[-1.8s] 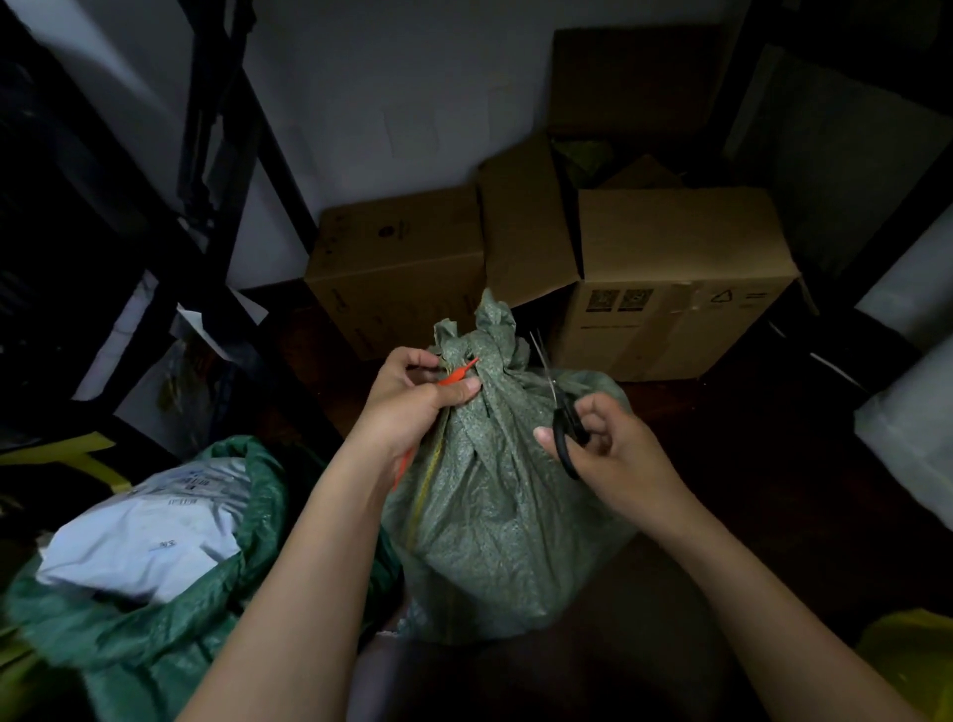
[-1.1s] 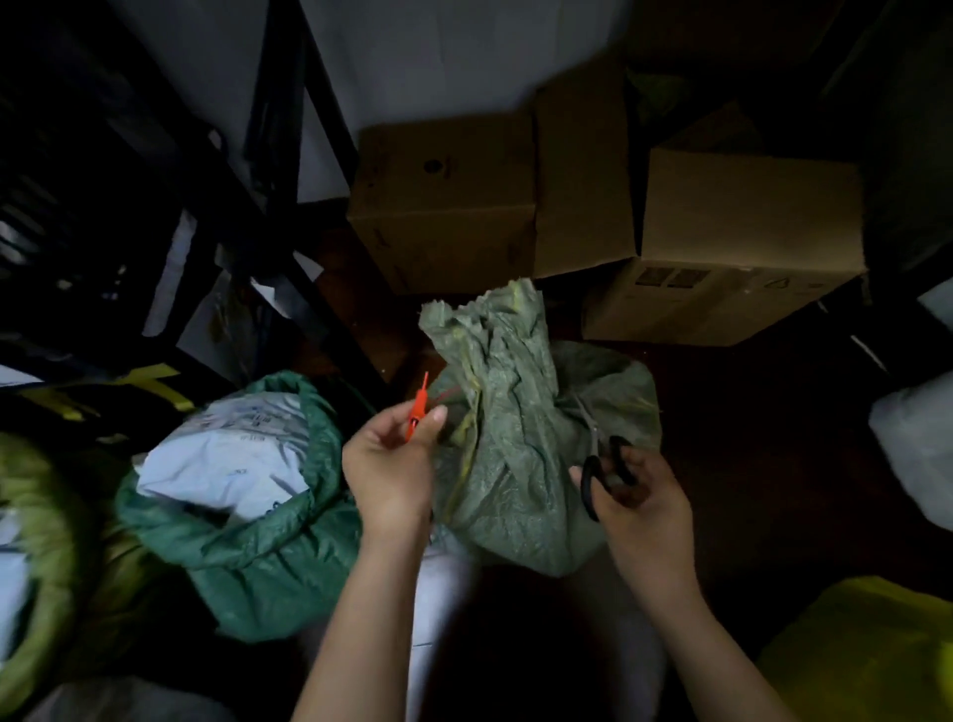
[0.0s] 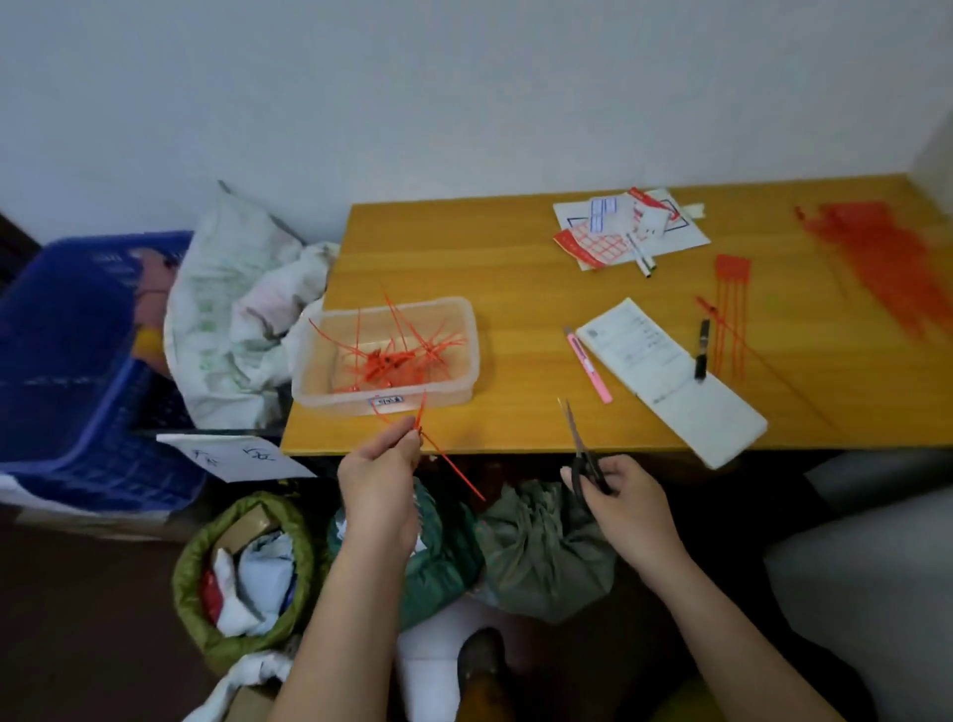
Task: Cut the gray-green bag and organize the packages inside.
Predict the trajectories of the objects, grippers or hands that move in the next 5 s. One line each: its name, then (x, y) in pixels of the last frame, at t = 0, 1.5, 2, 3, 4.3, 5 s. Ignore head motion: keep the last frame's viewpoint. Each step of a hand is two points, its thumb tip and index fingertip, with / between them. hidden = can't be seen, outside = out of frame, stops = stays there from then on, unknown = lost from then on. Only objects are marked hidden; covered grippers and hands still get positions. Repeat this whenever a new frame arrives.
gray-green woven bag: (543, 548) (543, 548) (543, 548) (538, 540) (548, 573) (566, 590)
black-handled scissors: (582, 459) (521, 382) stops
left hand: (415, 436)/(417, 416) (419, 390)/(421, 375) (546, 539)/(504, 499) (526, 488)/(507, 467) (519, 499)/(530, 500) (559, 540)/(567, 538)
right hand: (562, 468)/(586, 468) (537, 403)/(549, 387) (617, 577)/(627, 554) (543, 511)/(552, 490) (561, 518)/(577, 487) (600, 547)/(595, 550)

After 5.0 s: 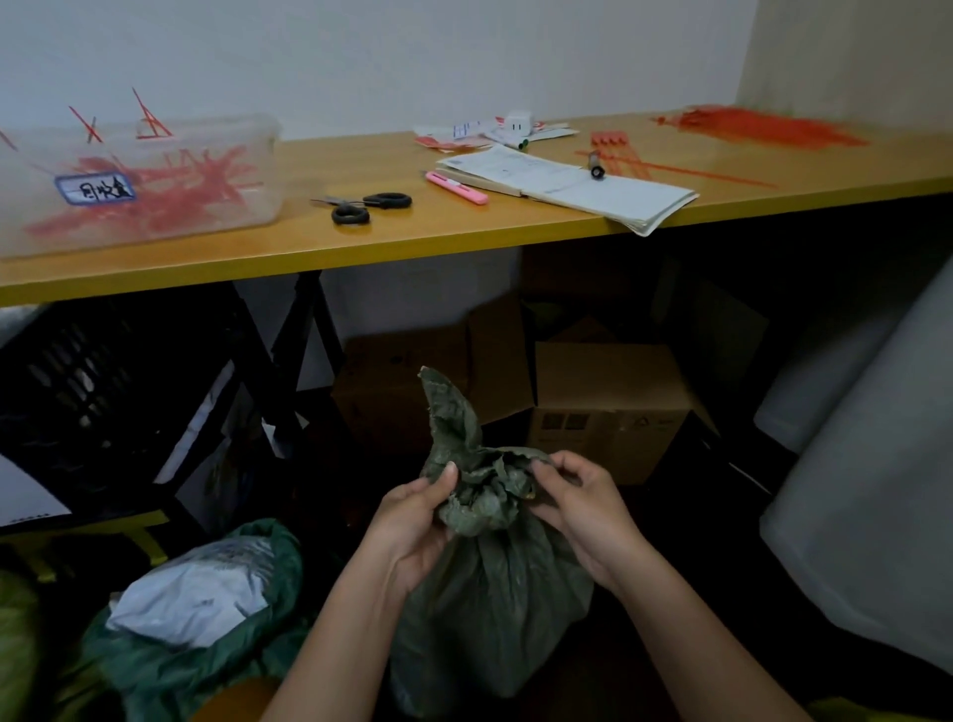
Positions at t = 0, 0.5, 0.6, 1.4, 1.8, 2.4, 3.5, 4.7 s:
gray-green woven bag: (488, 566) (486, 551) (488, 553) (482, 541) (498, 536) (492, 560) (481, 550) (493, 585)
left hand: (460, 470)/(476, 473) (418, 472)/(438, 461) (428, 477)/(440, 466) (498, 447)/(482, 401) (494, 448)/(506, 431) (529, 474)/(525, 477) (476, 448)/(480, 419) (476, 454)/(489, 460)
right hand: (528, 462)/(521, 472) (558, 440)/(537, 448) (560, 441)/(542, 448) (567, 405)/(551, 410) (584, 383)/(573, 374) (538, 429)/(540, 407) (569, 419)/(554, 401) (588, 450)/(575, 444)

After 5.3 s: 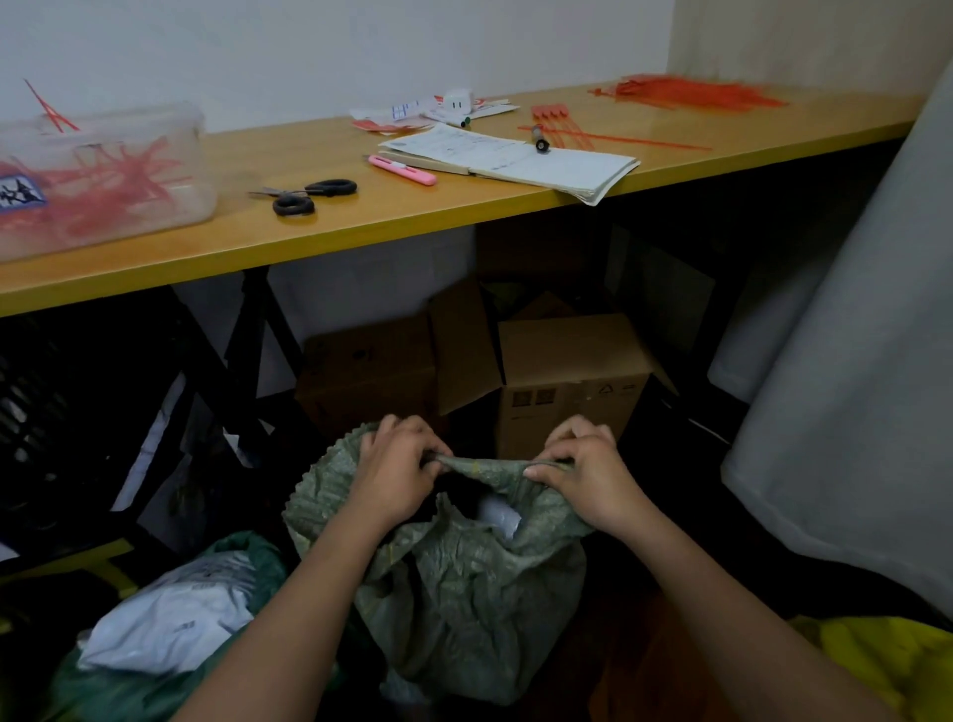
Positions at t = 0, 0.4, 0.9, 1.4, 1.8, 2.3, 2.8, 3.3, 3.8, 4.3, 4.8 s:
gray-green woven bag: (469, 578) (477, 583) (479, 593) (479, 587) (471, 598) (459, 614) (457, 618) (462, 636) (465, 634) stops
left hand: (445, 459)/(455, 456) (450, 460)/(451, 459) (452, 496)/(460, 470) (442, 475)/(441, 468) (427, 443)/(439, 458) (451, 484)/(435, 480) (415, 492)/(417, 507) (416, 501)/(409, 509) (421, 552)/(420, 526) (403, 497)/(414, 499) (407, 558)/(404, 537)
right hand: (522, 470)/(527, 469) (562, 446)/(551, 449) (522, 487)/(546, 457) (550, 465)/(539, 461) (551, 455)/(534, 470) (530, 469)/(529, 475) (537, 464)/(529, 473) (506, 528)/(516, 505) (533, 489)/(529, 497) (549, 474)/(536, 478) (534, 488)/(531, 492)

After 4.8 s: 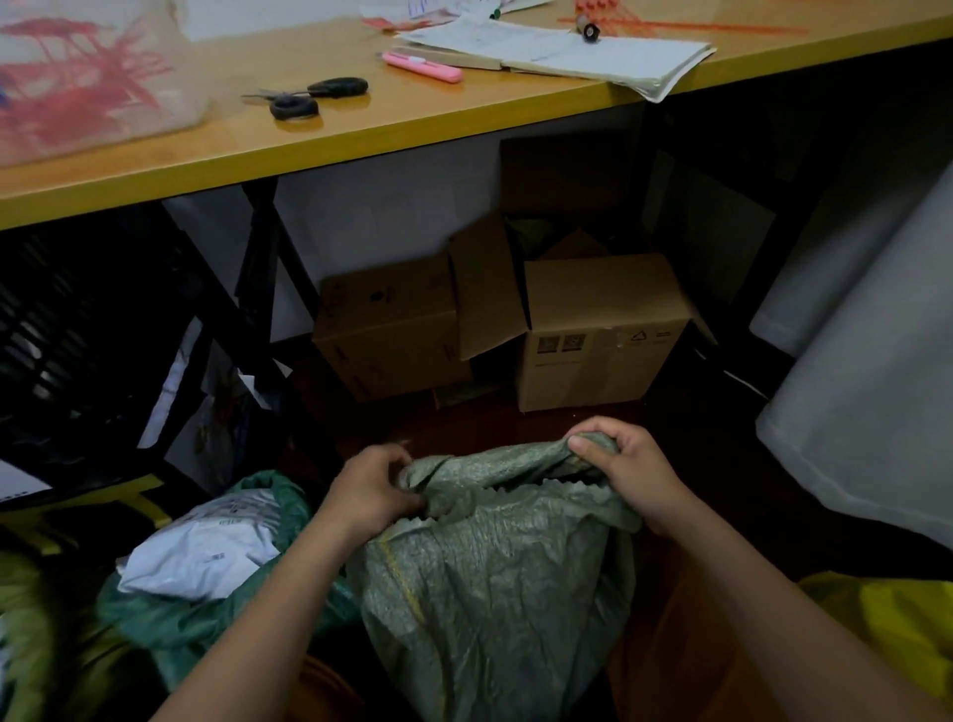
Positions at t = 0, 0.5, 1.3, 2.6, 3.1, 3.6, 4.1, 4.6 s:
gray-green woven bag: (494, 581) (501, 560) (502, 577) (513, 547) (524, 538) (515, 548) (496, 549) (501, 553)
left hand: (428, 504)/(425, 484) (419, 451)/(431, 450) (458, 494)/(451, 446) (485, 471)/(452, 449) (454, 450)/(424, 412) (453, 458)/(441, 421) (390, 407)/(397, 432) (473, 471)/(460, 424)
right hand: (564, 438)/(561, 443) (592, 429)/(590, 439) (516, 464)/(497, 444) (563, 441)/(559, 447) (563, 438)/(543, 435) (534, 442)/(531, 444) (580, 423)/(558, 444) (556, 428)/(548, 458)

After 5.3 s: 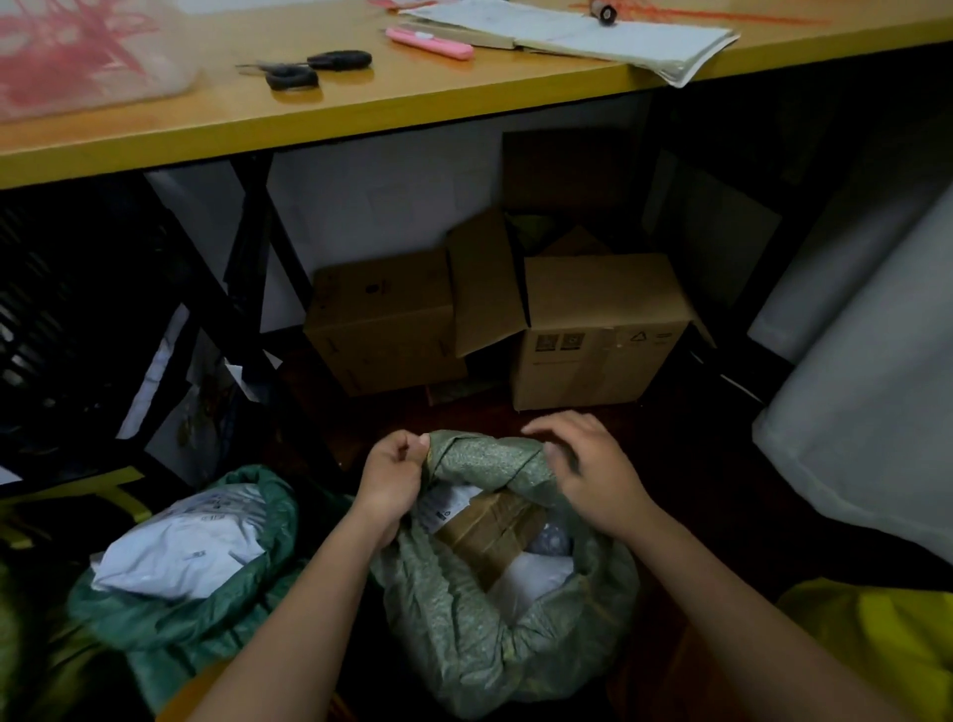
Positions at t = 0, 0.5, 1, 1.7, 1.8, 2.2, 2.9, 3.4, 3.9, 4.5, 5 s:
gray-green woven bag: (503, 573) (486, 576) (493, 546) (511, 555) (510, 558) (501, 551) (490, 526) (499, 526) (508, 520) stops
left hand: (424, 433)/(429, 459) (423, 460)/(439, 449) (459, 457)/(454, 428) (458, 423)/(470, 421) (463, 426)/(477, 427) (481, 461)/(483, 414) (420, 414)/(422, 398) (453, 446)/(433, 417) (419, 417)/(434, 409) (463, 405)/(471, 401) (428, 392)/(442, 416)
right hand: (541, 446)/(521, 427) (514, 464)/(502, 462) (532, 409)/(512, 429) (505, 469)/(497, 419) (516, 453)/(504, 425) (534, 413)/(520, 426) (576, 407)/(555, 413) (575, 415)/(554, 417) (587, 419)/(569, 426) (557, 415)/(546, 421) (545, 407)/(537, 417)

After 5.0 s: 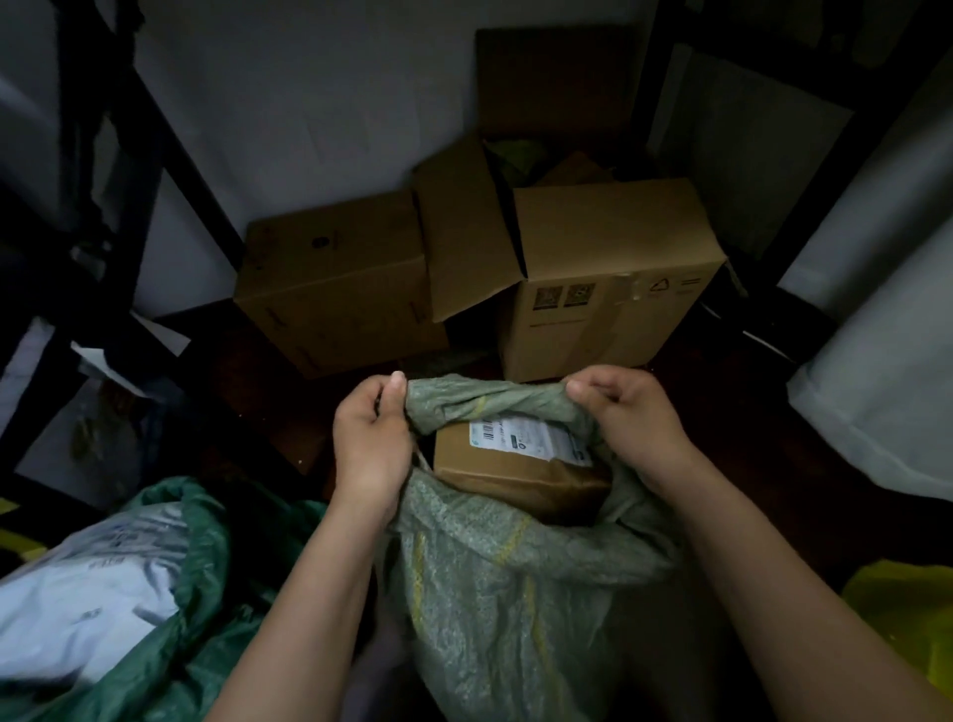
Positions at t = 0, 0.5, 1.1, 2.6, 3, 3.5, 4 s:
gray-green woven bag: (521, 551) (521, 558) (525, 572) (535, 588) (542, 569) (547, 565) (534, 550)
left hand: (396, 372)/(419, 404) (422, 411)/(436, 413) (462, 463)/(455, 435) (498, 433)/(479, 370) (478, 440)/(459, 396) (501, 475)/(471, 425) (400, 411)/(425, 394)
right hand: (562, 382)/(554, 397) (579, 403)/(564, 411) (544, 425)/(540, 430) (569, 395)/(550, 393) (617, 404)/(601, 371) (574, 408)/(586, 388) (624, 377)/(615, 395)

